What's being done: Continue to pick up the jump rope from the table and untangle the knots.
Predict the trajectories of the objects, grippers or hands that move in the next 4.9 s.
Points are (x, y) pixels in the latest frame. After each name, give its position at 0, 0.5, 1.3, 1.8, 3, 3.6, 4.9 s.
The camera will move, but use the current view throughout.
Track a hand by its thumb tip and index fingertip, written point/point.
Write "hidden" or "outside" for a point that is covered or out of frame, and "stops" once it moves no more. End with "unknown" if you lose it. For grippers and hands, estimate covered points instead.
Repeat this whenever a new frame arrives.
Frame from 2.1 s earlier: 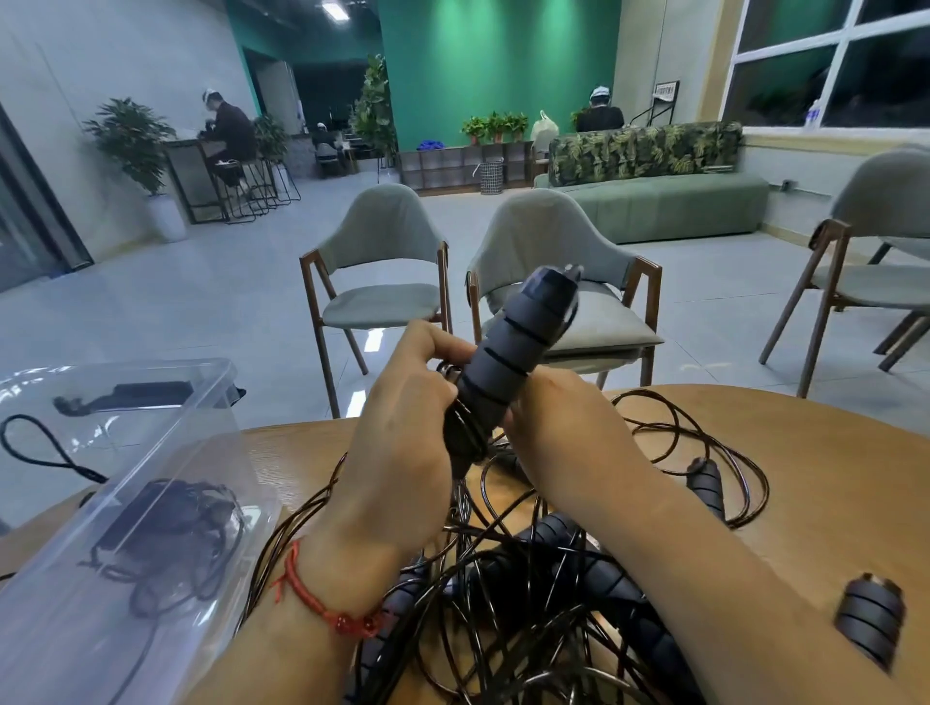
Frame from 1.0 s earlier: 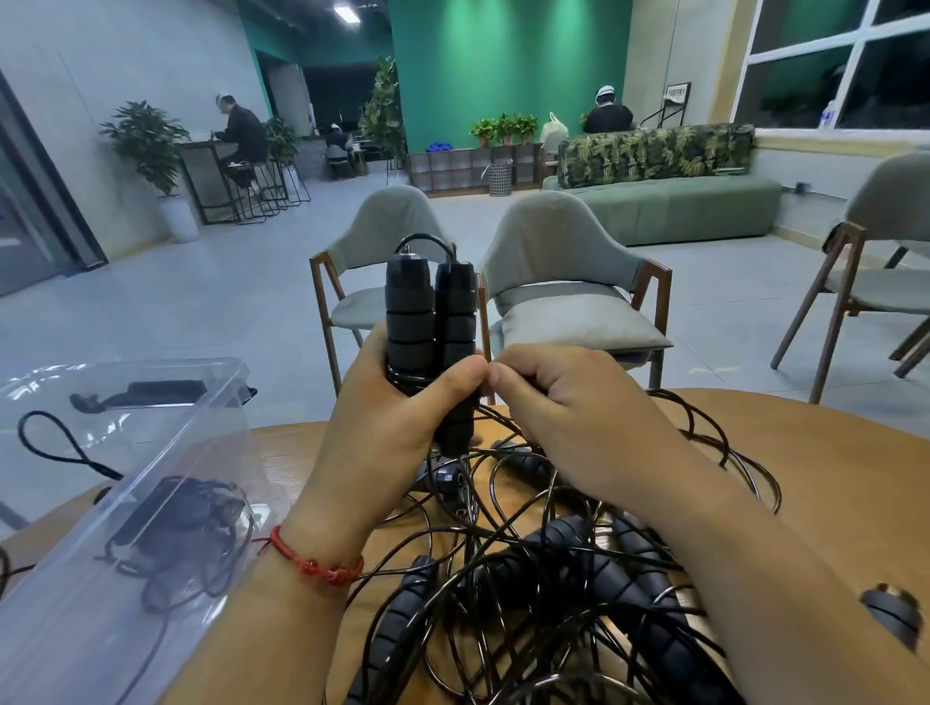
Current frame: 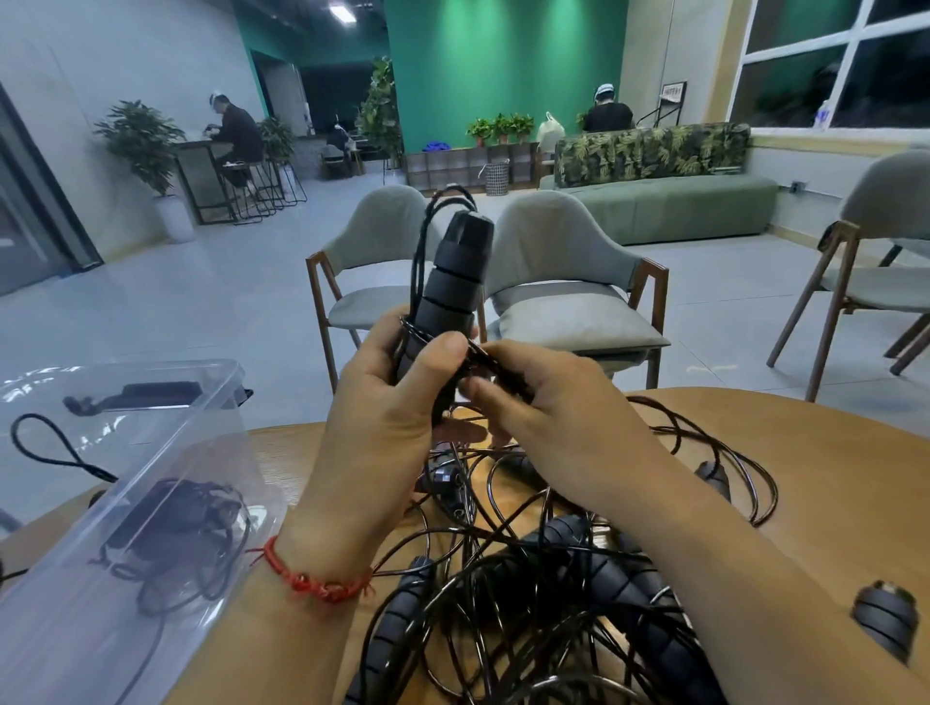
black jump rope with foam handles: (443, 320) (323, 295) (380, 303) (369, 241) outside outside outside
left hand: (456, 335)/(459, 318) (328, 305)/(331, 307) (392, 308)/(379, 315) (377, 250)/(379, 256) outside (116, 92)/(16, 70) outside
right hand: (470, 383)/(463, 384) (499, 399)/(498, 414) (505, 399)/(482, 294) (503, 320)/(489, 325) outside (715, 131)/(746, 185) (688, 195)/(637, 128)

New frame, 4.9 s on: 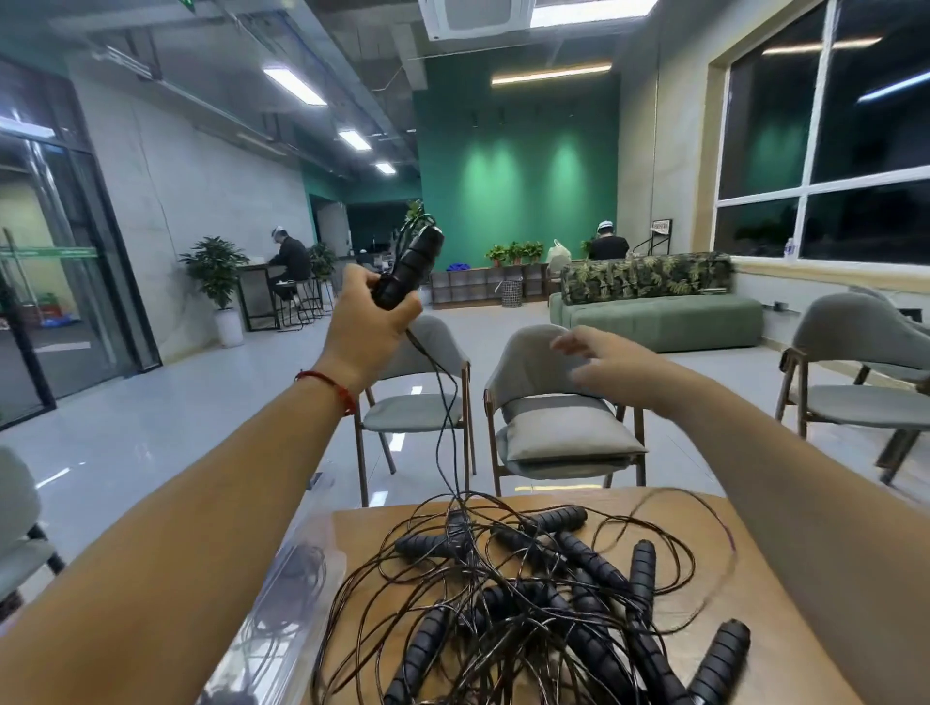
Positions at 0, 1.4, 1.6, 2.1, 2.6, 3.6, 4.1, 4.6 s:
black jump rope with foam handles: (404, 273) (488, 476) (496, 496) (523, 505) (455, 420) (485, 474) (506, 502) (512, 511)
left hand: (415, 296)/(384, 288) (499, 464)/(508, 460) (515, 525)/(509, 493) (503, 529)/(511, 455) (461, 432)/(458, 426) (486, 459)/(496, 453) (516, 520)/(512, 502) (508, 525)/(513, 497)
right hand: (574, 385)/(553, 350) (483, 482)/(490, 479) (483, 493)/(499, 468) (502, 474)/(514, 468) (484, 464)/(476, 468) (481, 457)/(498, 468) (483, 482)/(512, 485) (499, 462)/(515, 474)

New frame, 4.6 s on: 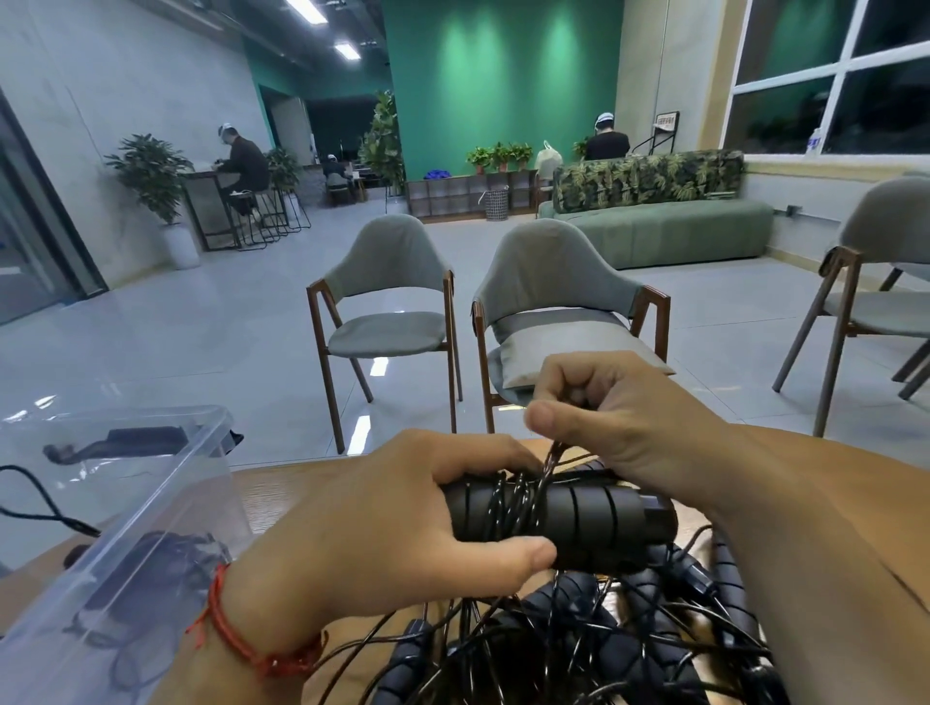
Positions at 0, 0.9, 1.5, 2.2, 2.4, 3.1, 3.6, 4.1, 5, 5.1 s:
black jump rope with foam handles: (552, 516) (404, 316) (474, 387) (514, 491) (540, 466) (399, 338) (431, 347) (494, 456) (473, 382) (440, 366)
left hand: (545, 548)/(553, 487) (418, 342)/(394, 319) (512, 423)/(474, 370) (519, 536)/(524, 458) (527, 534)/(516, 391) (388, 331)/(393, 317) (455, 370)/(425, 345) (545, 474)/(524, 440) (481, 378)/(471, 343) (438, 360)/(438, 336)
right hand: (524, 418)/(553, 436) (496, 402)/(478, 417) (495, 400)/(510, 438) (534, 417)/(545, 400) (529, 428)/(546, 419) (491, 402)/(475, 413) (498, 400)/(509, 412) (499, 432)/(527, 441) (519, 387)/(530, 436) (510, 406)/(504, 421)

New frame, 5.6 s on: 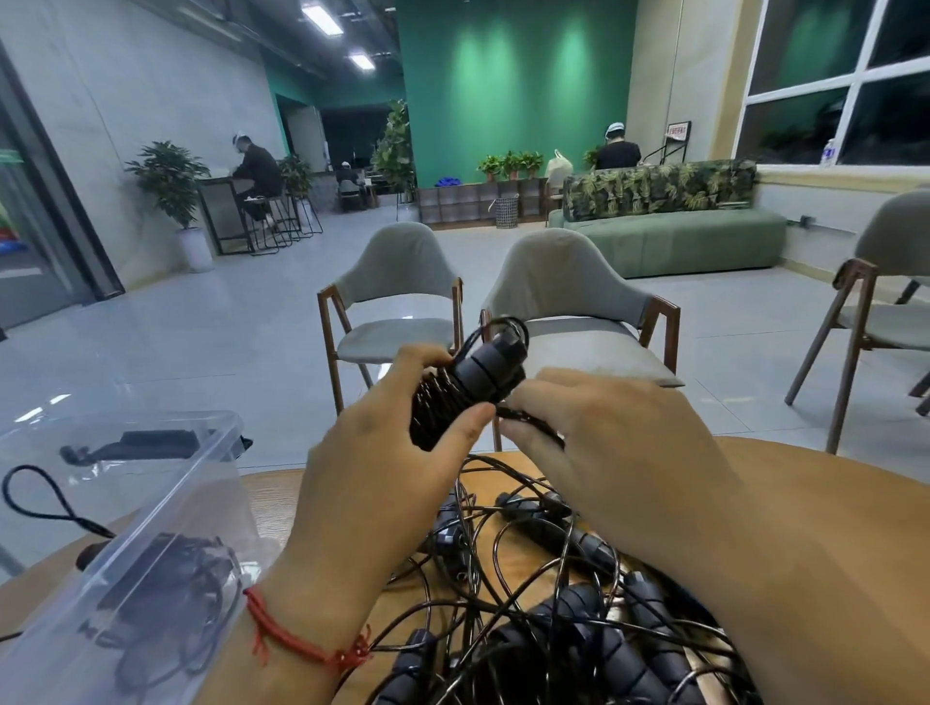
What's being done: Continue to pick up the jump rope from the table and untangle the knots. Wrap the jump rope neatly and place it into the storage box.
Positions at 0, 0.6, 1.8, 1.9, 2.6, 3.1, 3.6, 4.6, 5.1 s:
black jump rope with foam handles: (462, 390) (488, 434) (491, 477) (466, 426) (409, 394) (393, 386) (328, 306) outside outside
left hand: (488, 408)/(455, 362) (510, 456)/(489, 407) (527, 487)/(501, 466) (501, 428)/(461, 389) (391, 346)/(422, 360) (376, 341)/(385, 336) (394, 318)/(400, 298) outside outside
right hand: (501, 416)/(511, 429) (484, 440)/(519, 467) (558, 381)/(518, 378) (555, 386)/(514, 380) (496, 395)/(477, 390) (422, 453)/(434, 371) (402, 342)/(445, 315) outside (52, 671)/(58, 594)

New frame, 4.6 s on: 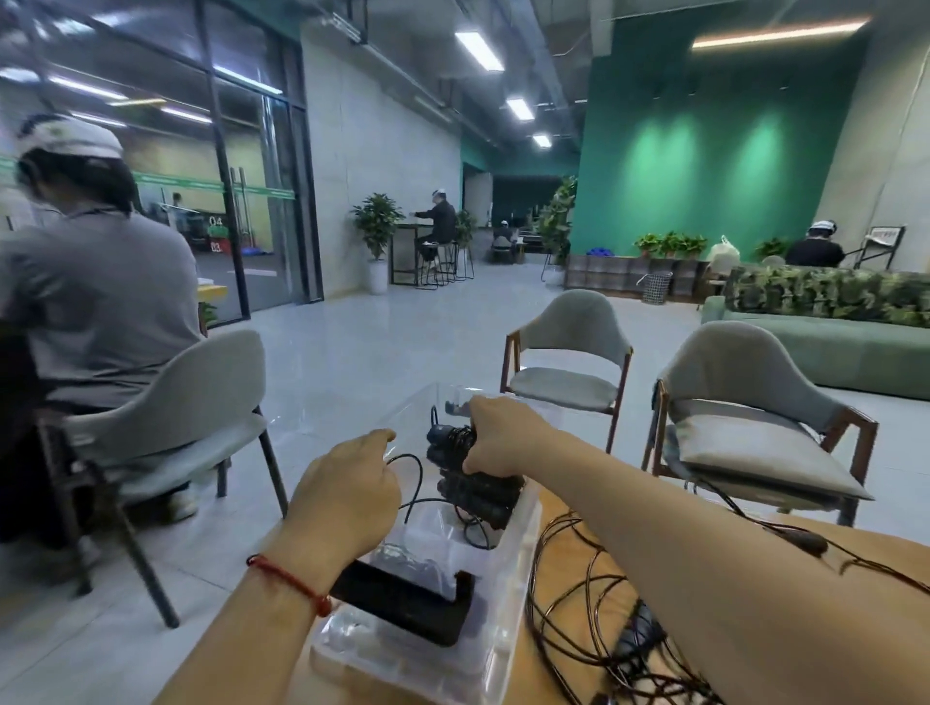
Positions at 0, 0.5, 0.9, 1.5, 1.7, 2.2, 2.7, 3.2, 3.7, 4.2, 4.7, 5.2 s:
black jump rope with foam handles: (474, 477) (446, 507) (443, 512) (458, 526) (453, 532) (453, 532) (453, 532) (453, 532) hidden hidden hidden hidden
black jump rope with foam handles: hidden hidden hidden hidden hidden hidden hidden (739, 527) (845, 458) (861, 403) (857, 416) (901, 446)
left hand: (375, 463)/(390, 427) (376, 465)/(410, 456) (378, 466)/(410, 454) (380, 471)/(411, 459) (385, 462)/(406, 454) (570, 447)/(579, 433) (736, 524)/(731, 514) (730, 499)/(722, 517) (862, 333)/(858, 353) outside/(863, 7) outside (884, 302)/(876, 329)
right hand: (469, 464)/(470, 420) (468, 514)/(454, 480) (454, 534)/(455, 510) (470, 503)/(478, 501) (465, 481)/(470, 476) (598, 429)/(597, 421) (819, 510)/(802, 505) (776, 524)/(760, 511) (850, 377)/(869, 345) (878, 444)/(875, 397) (817, 370)/(793, 363) (912, 208)/(907, 281)

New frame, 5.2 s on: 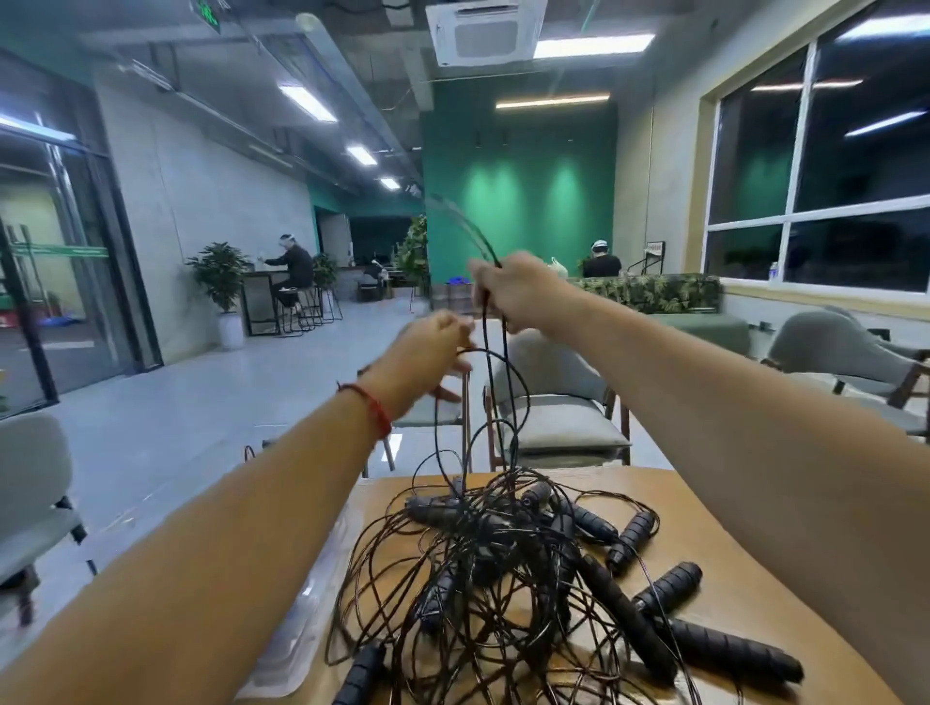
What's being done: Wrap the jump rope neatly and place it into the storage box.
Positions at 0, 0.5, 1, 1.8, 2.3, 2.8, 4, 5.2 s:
black jump rope with foam handles: (497, 400) (511, 405) (524, 420) (516, 446) (500, 418) (452, 446) (538, 389) (546, 397)
left hand: (468, 317)/(478, 333) (496, 382)/(498, 381) (506, 340)/(517, 352) (435, 293)/(445, 312) (324, 299)/(338, 319) (389, 239)/(404, 259) (430, 197)/(445, 220) (462, 345)/(468, 369)
right hand: (472, 262)/(477, 303) (524, 157)/(497, 182) (499, 210)/(483, 233) (524, 322)/(524, 337) (600, 298)/(593, 315) (556, 322)/(557, 341) (484, 281)/(480, 308) (522, 277)/(516, 309)

